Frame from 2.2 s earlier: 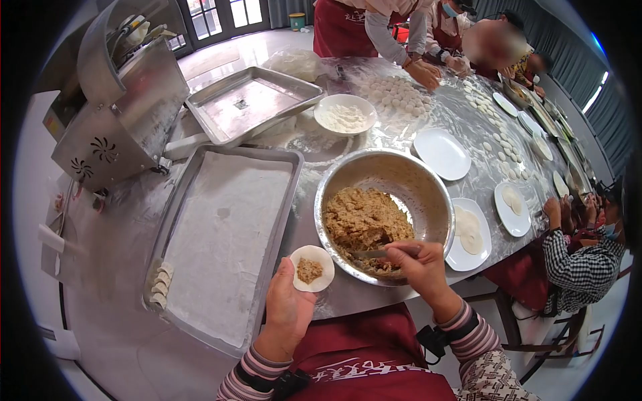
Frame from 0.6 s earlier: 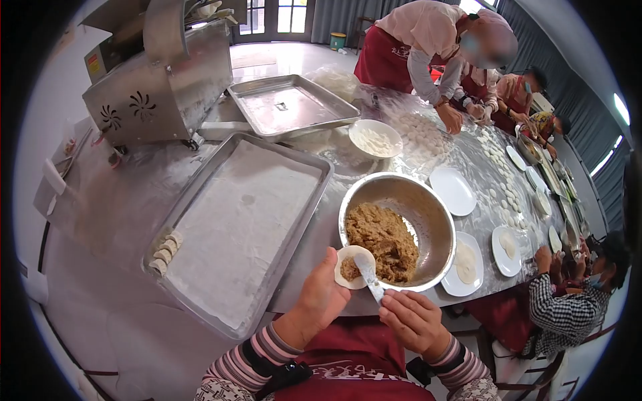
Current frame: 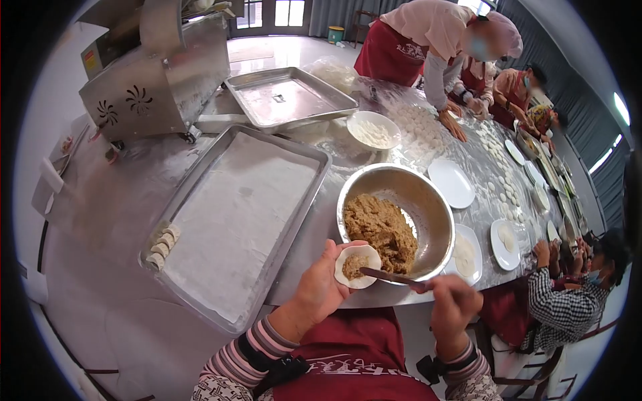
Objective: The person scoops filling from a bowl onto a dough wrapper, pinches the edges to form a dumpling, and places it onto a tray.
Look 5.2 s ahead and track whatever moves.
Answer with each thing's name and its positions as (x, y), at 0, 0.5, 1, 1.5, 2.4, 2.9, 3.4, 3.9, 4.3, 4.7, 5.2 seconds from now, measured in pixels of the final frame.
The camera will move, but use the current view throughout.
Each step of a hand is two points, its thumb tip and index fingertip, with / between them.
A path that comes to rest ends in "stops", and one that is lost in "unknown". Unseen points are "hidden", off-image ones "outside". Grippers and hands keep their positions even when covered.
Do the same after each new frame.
flat metal filling spatula: (393, 278) (410, 267) (434, 255) (417, 272) stops
round dough dumpling wrapper: (357, 267) (367, 280) (360, 274) (373, 279) (368, 284) (370, 290) (364, 285) (365, 291) (364, 289) (365, 294) (364, 286)
left hand: (329, 239)/(366, 244) (338, 244)/(380, 262) (336, 245)/(373, 260) (350, 250)/(380, 260) (380, 292)/(373, 264) (376, 298)/(376, 277) (369, 292)/(372, 273) (373, 297)/(375, 281) (371, 297)/(373, 278) (373, 302)/(378, 283) (369, 292)/(371, 274)
right hand: (434, 285)/(432, 285) (440, 255)/(437, 255) (464, 248)/(461, 247) (418, 282)/(421, 275) (388, 295)/(401, 273) (379, 295)/(384, 281) (376, 294)/(381, 284) (381, 294)/(387, 287) (379, 292)/(384, 283) (380, 293)/(386, 286) (377, 292)/(383, 281)

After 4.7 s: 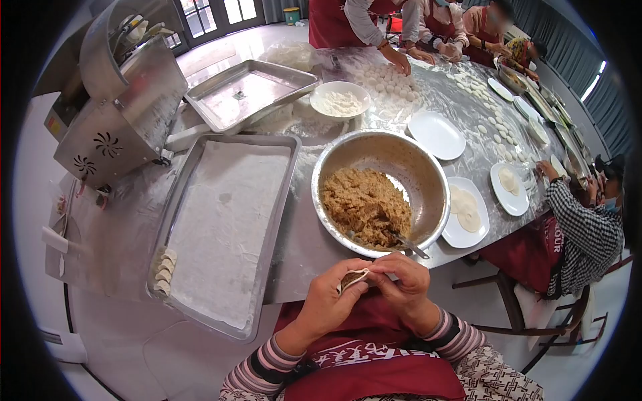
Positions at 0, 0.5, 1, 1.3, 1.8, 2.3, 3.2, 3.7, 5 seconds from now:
left hand: (364, 286)/(365, 264) (357, 276)/(357, 256) (358, 276)/(355, 255) (354, 276)/(354, 255) (356, 274)/(349, 249) (358, 277)/(364, 254) (359, 283)/(355, 246) (360, 280)/(356, 246) (361, 284)/(364, 270)
right hand: (370, 275)/(373, 267) (367, 274)/(369, 262) (367, 274)/(374, 267) (364, 275)/(368, 264) (365, 273)/(373, 264) (367, 273)/(373, 265) (367, 281)/(370, 277) (360, 281)/(361, 276) (344, 290)/(338, 285)

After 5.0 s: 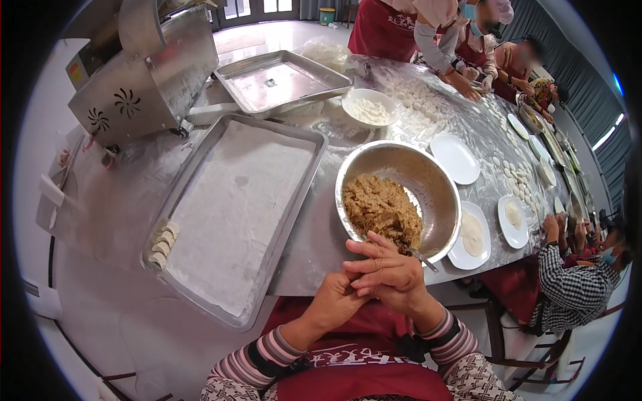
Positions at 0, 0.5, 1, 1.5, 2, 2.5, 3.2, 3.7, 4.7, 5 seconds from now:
round dough dumpling wrapper: hidden hidden (358, 277) (358, 277) (360, 270) (362, 267) (365, 266) (358, 269) hidden hidden
left hand: (375, 287)/(380, 274) (373, 286)/(374, 261) (376, 283)/(372, 252) (374, 283)/(372, 253) (377, 278)/(374, 253) (381, 275)/(372, 250) (355, 266)/(371, 244) (327, 249)/(367, 250) (244, 248)/(295, 242) (197, 247)/(244, 244)
right hand: (360, 291)/(356, 285) (359, 294)/(353, 278) (361, 290)/(359, 272) (361, 293)/(357, 276) (362, 285)/(363, 253) (376, 270)/(376, 245) (369, 271)/(369, 251) (361, 273)/(357, 257) (283, 302)/(278, 296) (242, 302)/(215, 287)

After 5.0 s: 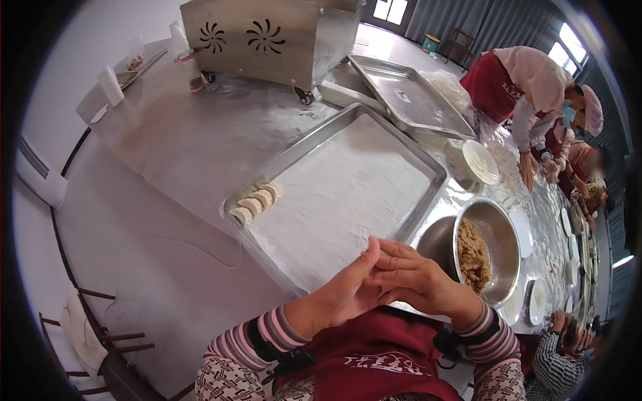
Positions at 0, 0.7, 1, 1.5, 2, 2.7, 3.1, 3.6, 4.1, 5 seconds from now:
round dough dumpling wrapper: hidden (318, 193) (299, 179) (283, 181) stops
round dough dumpling wrapper: (510, 307) (510, 307) (510, 307) (510, 307) (510, 307) (510, 307) (510, 307) (510, 307) (511, 304) (532, 290)
left hand: (373, 237)/(408, 249) (218, 153)/(220, 149) (219, 169)/(215, 161) (222, 173)/(215, 159) (221, 171)/(215, 157) (193, 188)/(189, 182) (408, 242)/(409, 219) (503, 311)/(506, 303) (494, 311)/(497, 302) (521, 303)/(518, 305)
right hand: (386, 302)/(369, 282) (315, 200)/(311, 186) (295, 182)/(298, 180) (285, 179)/(287, 175) (288, 181)/(291, 170) (520, 317)/(529, 301) (524, 338)/(526, 331) (518, 321)/(521, 319) (514, 306)/(517, 306) (531, 301)/(534, 301)

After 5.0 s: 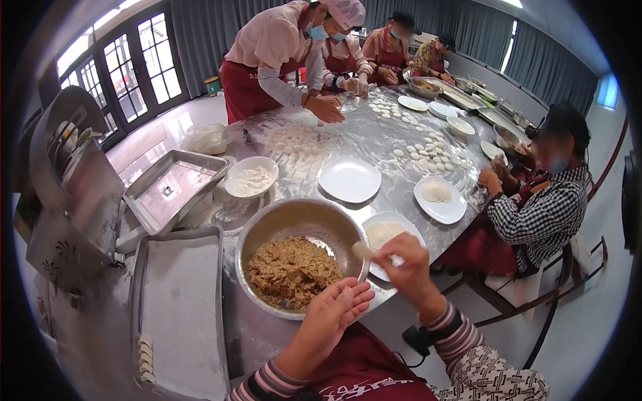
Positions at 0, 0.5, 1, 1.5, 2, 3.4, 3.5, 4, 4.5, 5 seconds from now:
flat metal filling spatula: (340, 300) (340, 300) (323, 302) (303, 303) (312, 286) (301, 301) (299, 300) (294, 298) (306, 284) (274, 319)
round dough dumpling wrapper: (363, 251) (263, 298) (241, 319) (254, 324) (244, 320) (247, 310) (247, 314) (246, 317) (243, 315) (264, 305)
left hand: (348, 286)/(360, 281) (257, 296)/(262, 286) (240, 315)/(241, 309) (254, 320)/(253, 313) (240, 316)/(241, 305) (215, 306)/(240, 292) (216, 309)/(242, 296) (215, 311)/(239, 297) (216, 310)/(235, 298) (232, 299)/(258, 287)
right hand: (379, 257)/(381, 255) (352, 315)/(348, 284) (333, 300)/(329, 295) (316, 304)/(312, 298) (321, 272)/(320, 276) (324, 302)/(320, 296) (318, 301)/(313, 295) (306, 302)/(303, 297) (323, 270)/(318, 276) (309, 342)/(300, 334)

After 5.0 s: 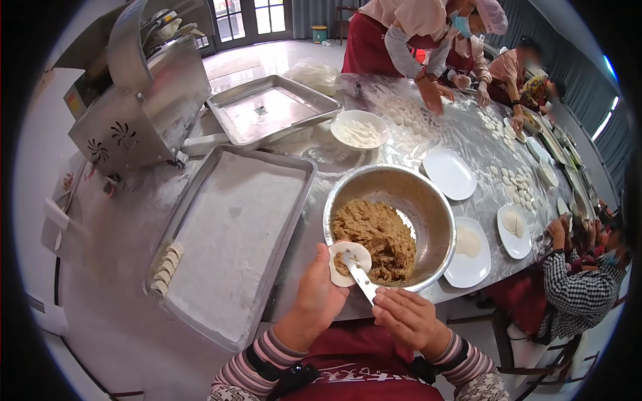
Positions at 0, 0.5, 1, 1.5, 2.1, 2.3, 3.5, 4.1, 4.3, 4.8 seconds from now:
flat metal filling spatula: (363, 282) (355, 293) (383, 285) (395, 278) stops
round dough dumpling wrapper: (349, 263) (349, 264) (352, 271) (357, 278) (351, 278) (360, 284) (367, 295) (364, 296) (364, 295) (364, 300)
left hand: (317, 244)/(349, 241) (315, 246)/(350, 242) (317, 247)/(358, 248) (322, 247)/(370, 258) (317, 252)/(359, 255) (328, 256)/(371, 260) (377, 307)/(376, 274) (374, 305)/(372, 280) (373, 305)/(369, 279) (372, 310)/(376, 288)
right hand: (382, 317)/(381, 306) (376, 331)/(375, 322) (424, 296)/(426, 290) (433, 263)/(427, 265) (407, 289)/(411, 282) (397, 300)/(402, 288) (376, 299)/(381, 281) (381, 299)/(386, 291) stops

